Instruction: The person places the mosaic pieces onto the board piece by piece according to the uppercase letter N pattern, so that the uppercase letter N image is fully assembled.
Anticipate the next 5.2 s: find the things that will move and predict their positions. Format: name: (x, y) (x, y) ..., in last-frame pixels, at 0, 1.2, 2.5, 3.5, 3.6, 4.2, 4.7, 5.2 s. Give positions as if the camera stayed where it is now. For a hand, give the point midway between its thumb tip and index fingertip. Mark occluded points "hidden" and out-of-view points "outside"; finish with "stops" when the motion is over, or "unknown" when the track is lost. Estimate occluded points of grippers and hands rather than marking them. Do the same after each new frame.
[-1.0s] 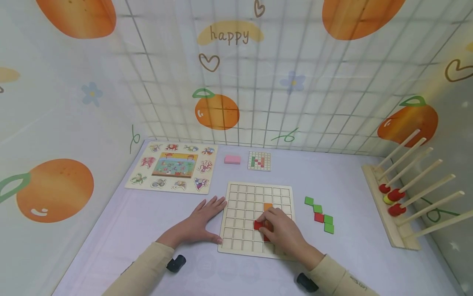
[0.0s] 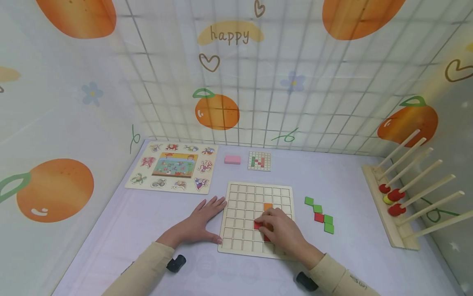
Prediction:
red square mosaic tile: (319, 217) (319, 217) (311, 217) (304, 219) (304, 219) (297, 216) (283, 215) (267, 215)
right hand: (256, 225) (285, 220) (308, 217) (301, 220) (301, 220) (295, 217) (281, 216) (266, 215)

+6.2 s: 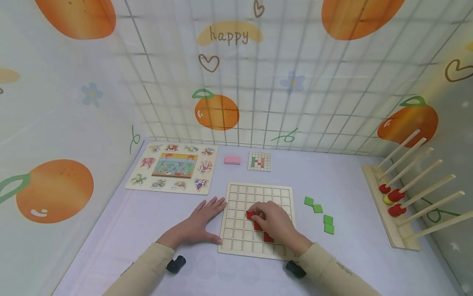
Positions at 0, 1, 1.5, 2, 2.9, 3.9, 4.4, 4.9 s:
green square mosaic tile: (309, 201) (309, 201) (309, 201) (309, 201) (309, 201) (309, 202) (304, 207) (303, 210)
right hand: (248, 215) (247, 215) (247, 216) (249, 215) (277, 214) (306, 202) (303, 207) (301, 210)

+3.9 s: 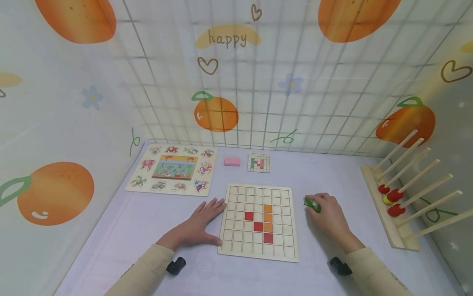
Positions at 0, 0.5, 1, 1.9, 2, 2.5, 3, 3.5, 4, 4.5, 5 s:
green square mosaic tile: (308, 202) (303, 208) (302, 210) (293, 210) (291, 210) (275, 209) (260, 208) (248, 206) (241, 207) stops
right hand: (305, 202) (303, 208) (300, 211) (292, 209) (290, 209) (274, 209) (259, 208) (247, 206) (239, 206) stops

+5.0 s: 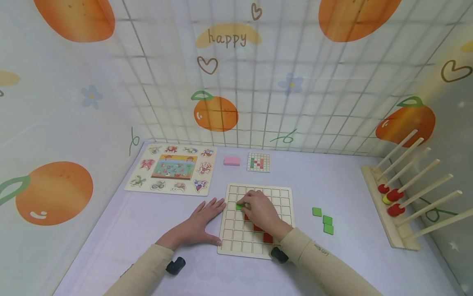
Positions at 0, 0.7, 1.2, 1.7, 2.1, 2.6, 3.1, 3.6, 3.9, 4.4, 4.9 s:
green square mosaic tile: (317, 212) (317, 212) (317, 212) (317, 212) (317, 212) (317, 212) (316, 211) (303, 213) stops
right hand: (238, 206) (238, 206) (246, 206) (265, 209) (283, 210) (308, 210) (313, 212) (300, 213) stops

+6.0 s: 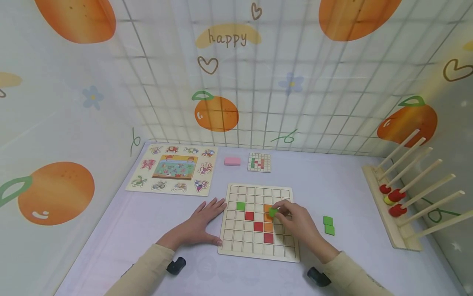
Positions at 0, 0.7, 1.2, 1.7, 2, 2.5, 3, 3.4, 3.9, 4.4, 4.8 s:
green square mosaic tile: (273, 212) (253, 213) (243, 215) stops
right hand: (272, 212) (252, 213) (241, 214) (237, 215) (238, 215) (237, 215) (238, 216) (239, 215) (252, 215) (267, 218) (284, 219)

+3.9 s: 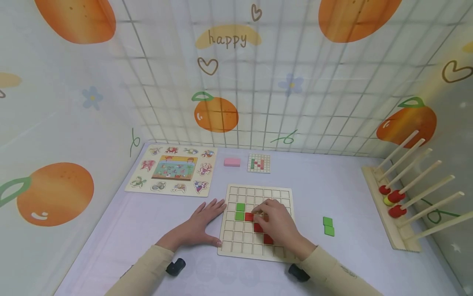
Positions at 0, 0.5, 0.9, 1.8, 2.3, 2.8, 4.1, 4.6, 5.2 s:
green square mosaic tile: (327, 221) (327, 221) (327, 221) (327, 221) (320, 220) (311, 212) hidden hidden (312, 212)
green square mosaic tile: (329, 231) (329, 231) (329, 231) (328, 230) (322, 229) (311, 221) (306, 219) (293, 217) (273, 220)
right hand: (251, 216) (267, 219) (284, 220) (324, 228) (319, 229) (309, 221) (304, 218) (293, 217) (272, 219)

